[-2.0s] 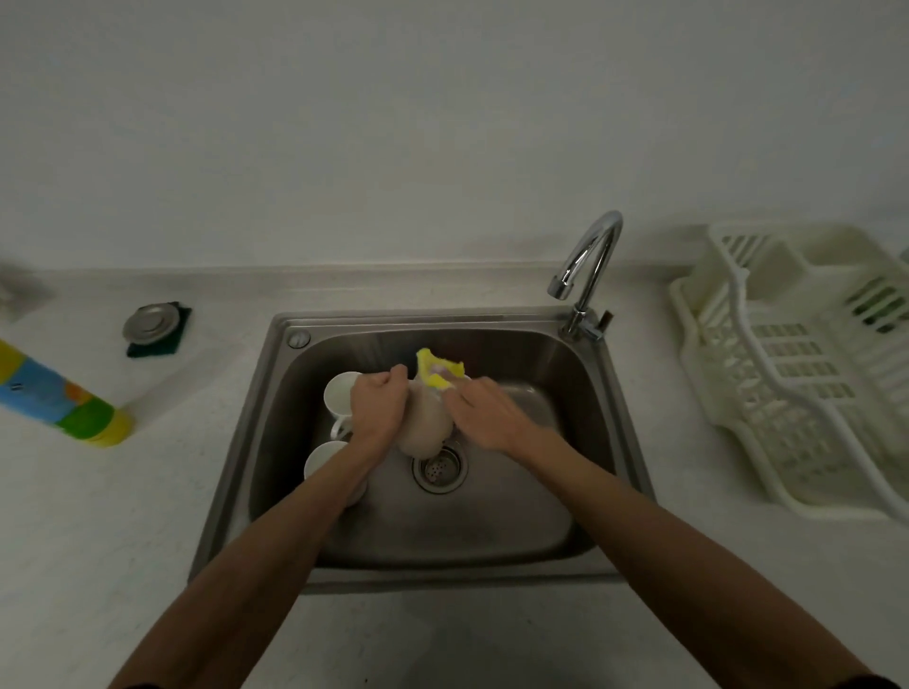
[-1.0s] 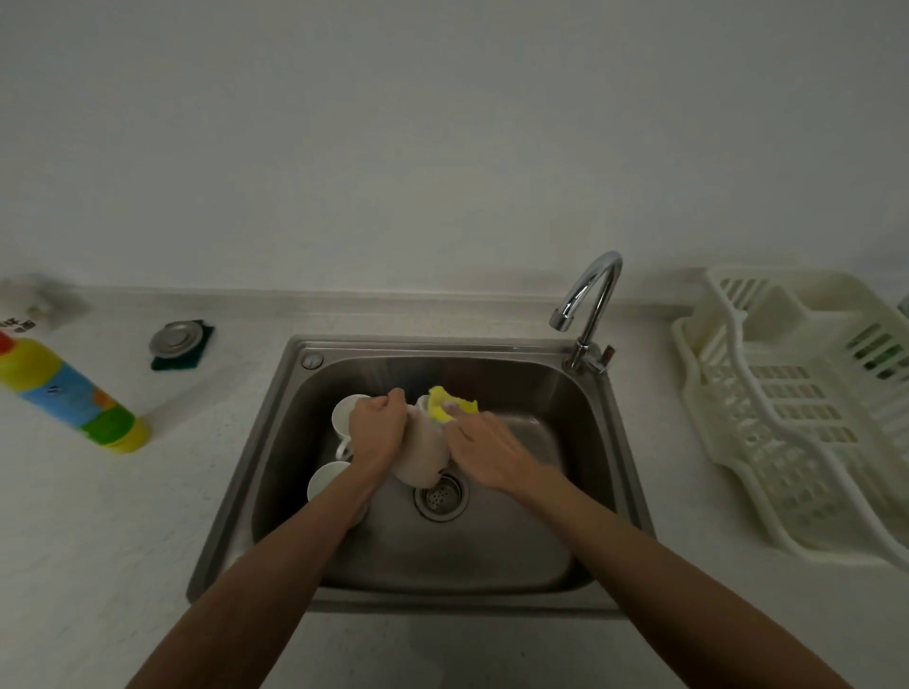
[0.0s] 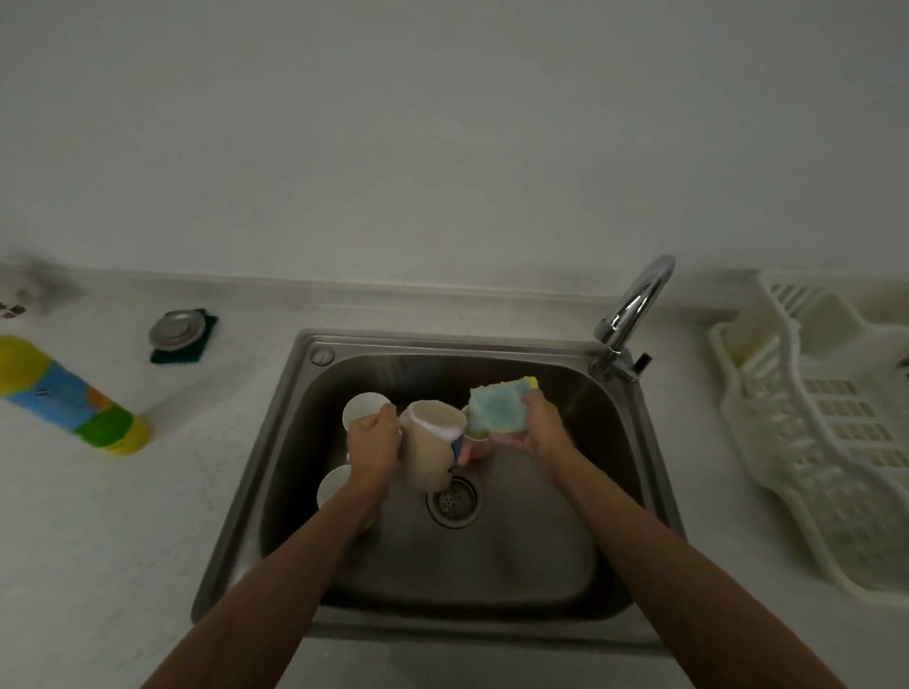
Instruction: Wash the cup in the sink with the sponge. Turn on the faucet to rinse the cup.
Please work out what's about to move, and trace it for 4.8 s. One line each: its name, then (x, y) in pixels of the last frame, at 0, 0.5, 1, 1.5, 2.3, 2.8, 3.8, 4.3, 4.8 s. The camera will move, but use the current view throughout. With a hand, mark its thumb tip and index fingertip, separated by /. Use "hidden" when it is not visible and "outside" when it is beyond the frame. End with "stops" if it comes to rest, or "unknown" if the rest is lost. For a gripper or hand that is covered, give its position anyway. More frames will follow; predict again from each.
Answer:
beige cartoon mug: (430, 445) (394, 415) (418, 405) (544, 414) (587, 452) (561, 414) (555, 405) (544, 408) (528, 387)
yellow and blue sponge: (501, 406) (447, 320) stops
left hand: (389, 413)/(396, 436) (352, 393)/(360, 405) (376, 384)/(386, 393) (497, 403)/(506, 415) (561, 448)/(560, 471) (537, 410)/(526, 436) (532, 402)/(532, 426) (526, 403)/(530, 415) (522, 399)/(513, 423)
right hand: (522, 398)/(506, 399) (464, 312)/(455, 317) (481, 375)/(479, 353) (572, 423)/(571, 400) (606, 434)/(620, 457) (644, 373)/(641, 366) (637, 377)/(627, 376) (595, 387)/(591, 402) (545, 414)/(536, 398)

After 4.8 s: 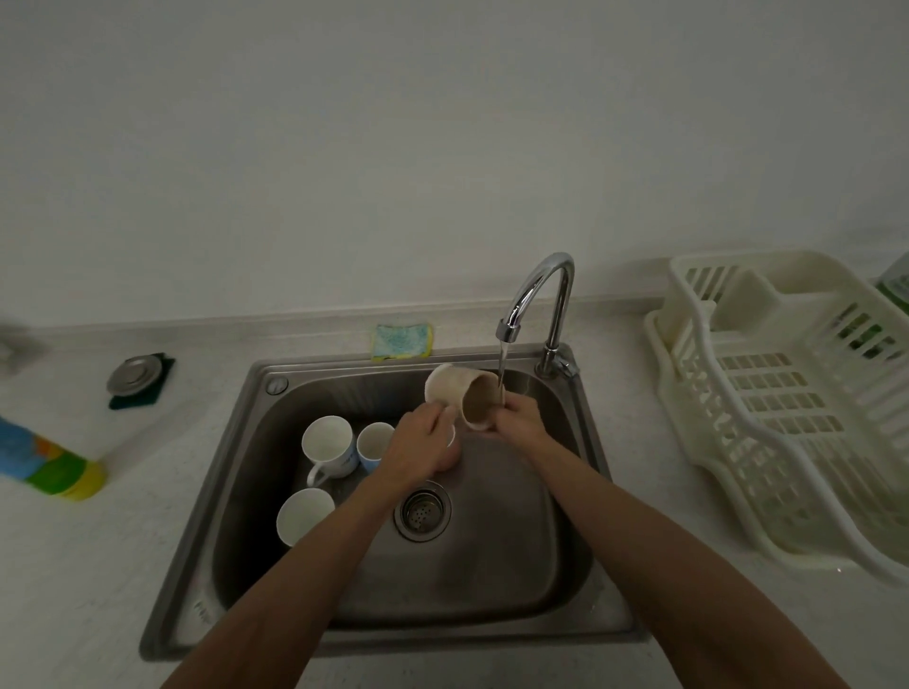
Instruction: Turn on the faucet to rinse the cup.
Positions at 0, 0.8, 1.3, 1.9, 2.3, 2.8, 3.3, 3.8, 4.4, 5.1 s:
beige cartoon mug: (463, 395) (499, 389) (529, 421) (522, 420) (500, 410) (469, 417) (488, 396) (508, 420) (506, 439) (507, 444)
left hand: (453, 407)/(449, 431) (488, 420)/(495, 432) (502, 417)/(510, 437) (498, 403)/(489, 414) (498, 424)/(500, 449) (460, 419)/(443, 426) (466, 426)/(457, 408) (502, 447)/(502, 453) (486, 420)/(481, 431) (487, 421)/(480, 430)
right hand: (485, 420)/(476, 405) (505, 402)/(523, 359) (521, 391)/(531, 390) (521, 397)/(524, 396) (515, 408)/(523, 397) (489, 442)/(480, 428) (503, 432)/(517, 372) (504, 433)/(525, 379) (504, 409)/(506, 415) (503, 412)/(506, 419)

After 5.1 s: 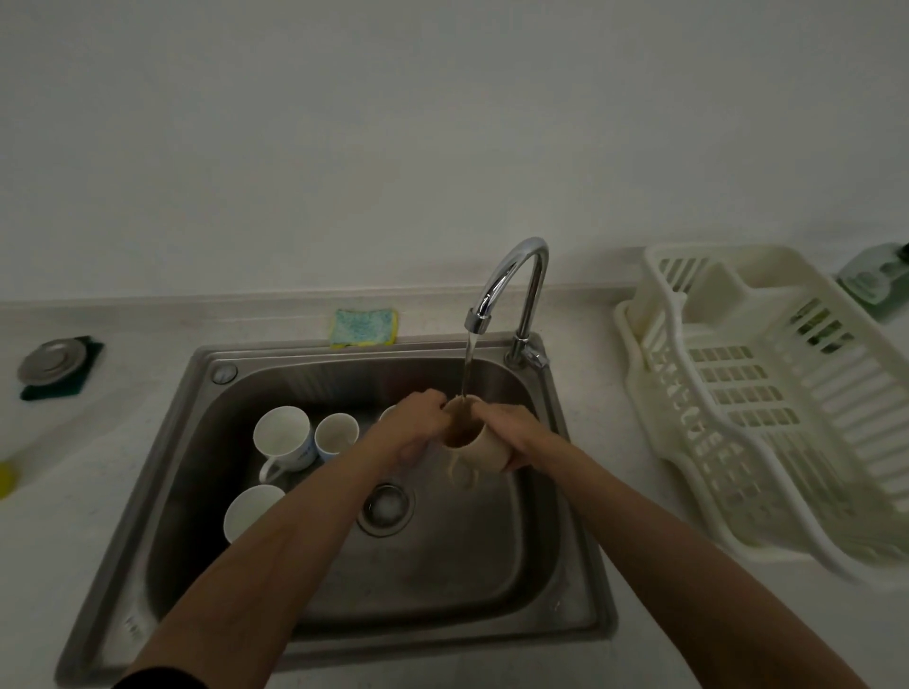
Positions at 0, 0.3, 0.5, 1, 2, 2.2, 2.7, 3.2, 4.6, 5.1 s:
beige cartoon mug: (474, 438) (470, 434) (468, 437) (461, 424) (453, 434) (454, 427) (453, 426) (452, 431) (466, 433) (468, 437)
left hand: (454, 413)/(447, 423) (454, 409)/(443, 428) (452, 410)/(444, 426) (449, 438)/(450, 464) (432, 436)/(431, 450) (430, 431)/(430, 448) (428, 433)/(430, 453) (433, 427)/(426, 443) (455, 449)/(466, 472) (443, 423)/(471, 430)
right hand: (471, 405)/(473, 412) (468, 405)/(471, 415) (467, 410)/(471, 421) (473, 415)/(465, 407) (468, 420)/(459, 420) (468, 420)/(473, 438) (460, 407)/(459, 413) (467, 437)/(459, 426) (482, 403)/(458, 422) (456, 426)/(477, 386)

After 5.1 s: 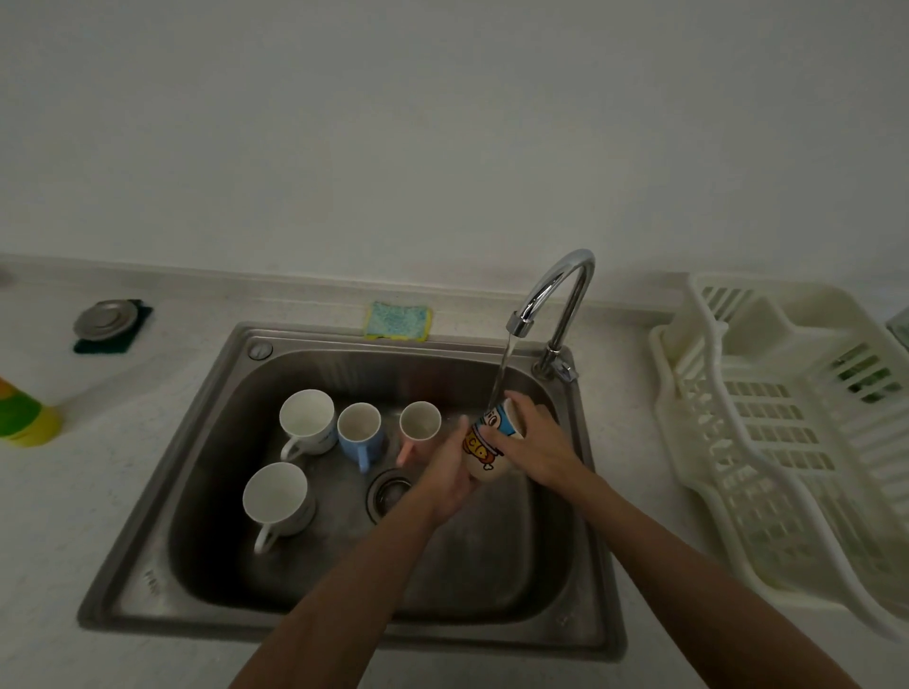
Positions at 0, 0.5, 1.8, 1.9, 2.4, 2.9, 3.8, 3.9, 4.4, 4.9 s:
beige cartoon mug: (491, 440) (487, 436) (490, 425) (486, 433) (491, 426) (495, 426) (483, 416) (494, 428) (494, 430) (497, 452)
left hand: (468, 423)/(495, 434) (480, 411)/(482, 419) (462, 402)/(463, 413) (460, 389)/(458, 427) (486, 379)/(483, 408) (480, 409)/(486, 418) (478, 403)/(481, 403) (493, 419)/(493, 411) (476, 408)/(480, 413) (477, 403)/(476, 429)
right hand: (481, 427)/(505, 391) (497, 407)/(507, 423) (500, 408)/(501, 414) (496, 416)/(507, 412) (499, 411)/(519, 394) (501, 407)/(513, 405) (496, 406)/(489, 423) (502, 400)/(488, 420) (499, 409)/(515, 413) (482, 466)/(487, 405)

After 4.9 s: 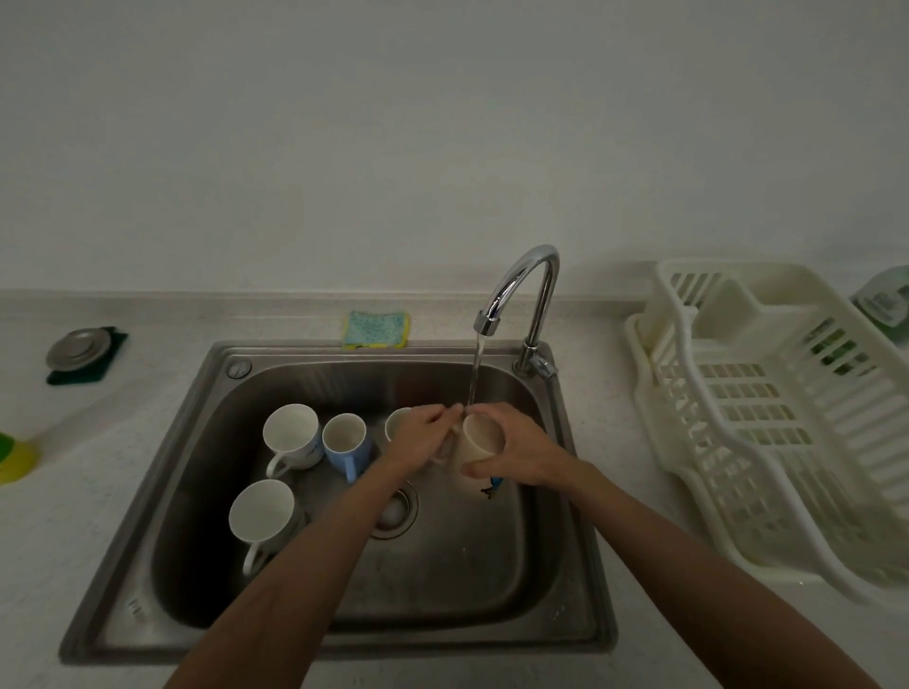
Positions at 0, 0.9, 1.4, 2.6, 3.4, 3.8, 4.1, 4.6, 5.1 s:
beige cartoon mug: (479, 452) (466, 430) (464, 436) (463, 438) (462, 421) (454, 429) (462, 435) (474, 452) (486, 444)
left hand: (456, 405)/(456, 431) (436, 406)/(439, 428) (425, 414)/(433, 423) (440, 446)/(441, 466) (435, 424)/(444, 439) (422, 442)/(414, 471) (422, 455)/(417, 489) (402, 484)/(403, 479) (492, 520)/(469, 429)
right hand: (464, 467)/(466, 406) (456, 400)/(468, 393) (497, 429)/(484, 415) (483, 426)/(482, 439) (569, 351)/(541, 353) (501, 420)/(490, 428) (505, 421)/(458, 432) (459, 451)/(479, 405) (441, 462)/(479, 383)

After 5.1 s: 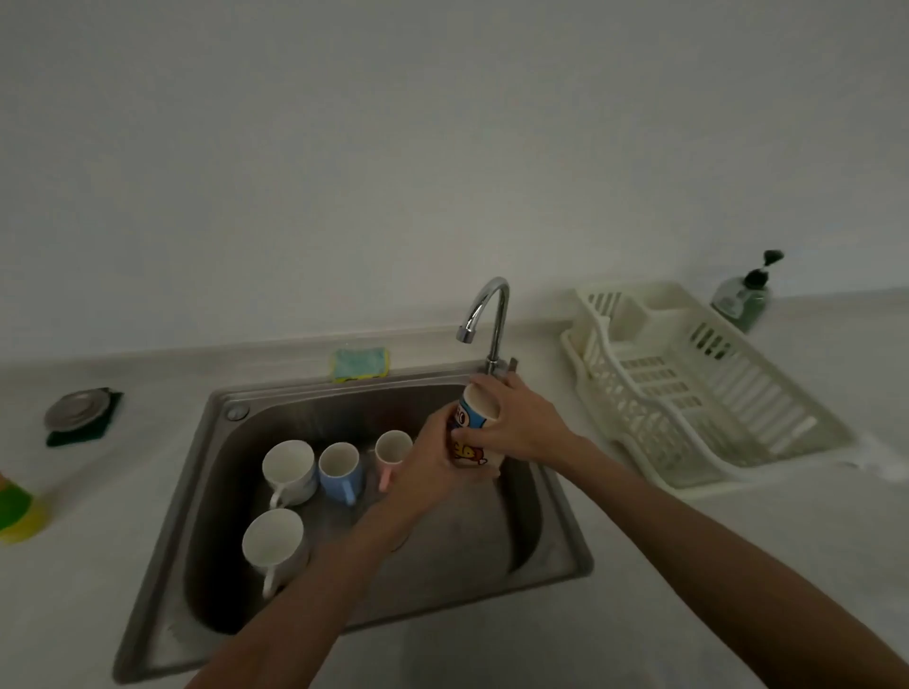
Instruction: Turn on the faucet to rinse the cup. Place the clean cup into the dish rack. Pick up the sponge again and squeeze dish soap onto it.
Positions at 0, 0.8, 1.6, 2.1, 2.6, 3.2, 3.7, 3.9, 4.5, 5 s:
beige cartoon mug: (477, 428) (680, 341) (667, 347) (678, 352) (678, 352) hidden hidden hidden hidden hidden
yellow and blue sponge: (361, 365) (361, 365) (361, 365) (361, 365) (361, 365) (359, 364) (339, 380) (256, 407) outside outside
left hand: (493, 474)/(466, 412) (711, 365)/(690, 317) (681, 358)/(661, 326) (575, 361)/(583, 355) (391, 400)/(396, 395) (346, 371)/(345, 373) (309, 388)/(322, 389) (201, 434)/(232, 415) outside outside
right hand: (452, 431)/(470, 376) (727, 339)/(720, 313) (698, 367)/(677, 342) (610, 344)/(590, 336) (452, 395)/(441, 390) (381, 365)/(384, 370) (363, 373)/(360, 371) (291, 393)/(284, 393) outside outside

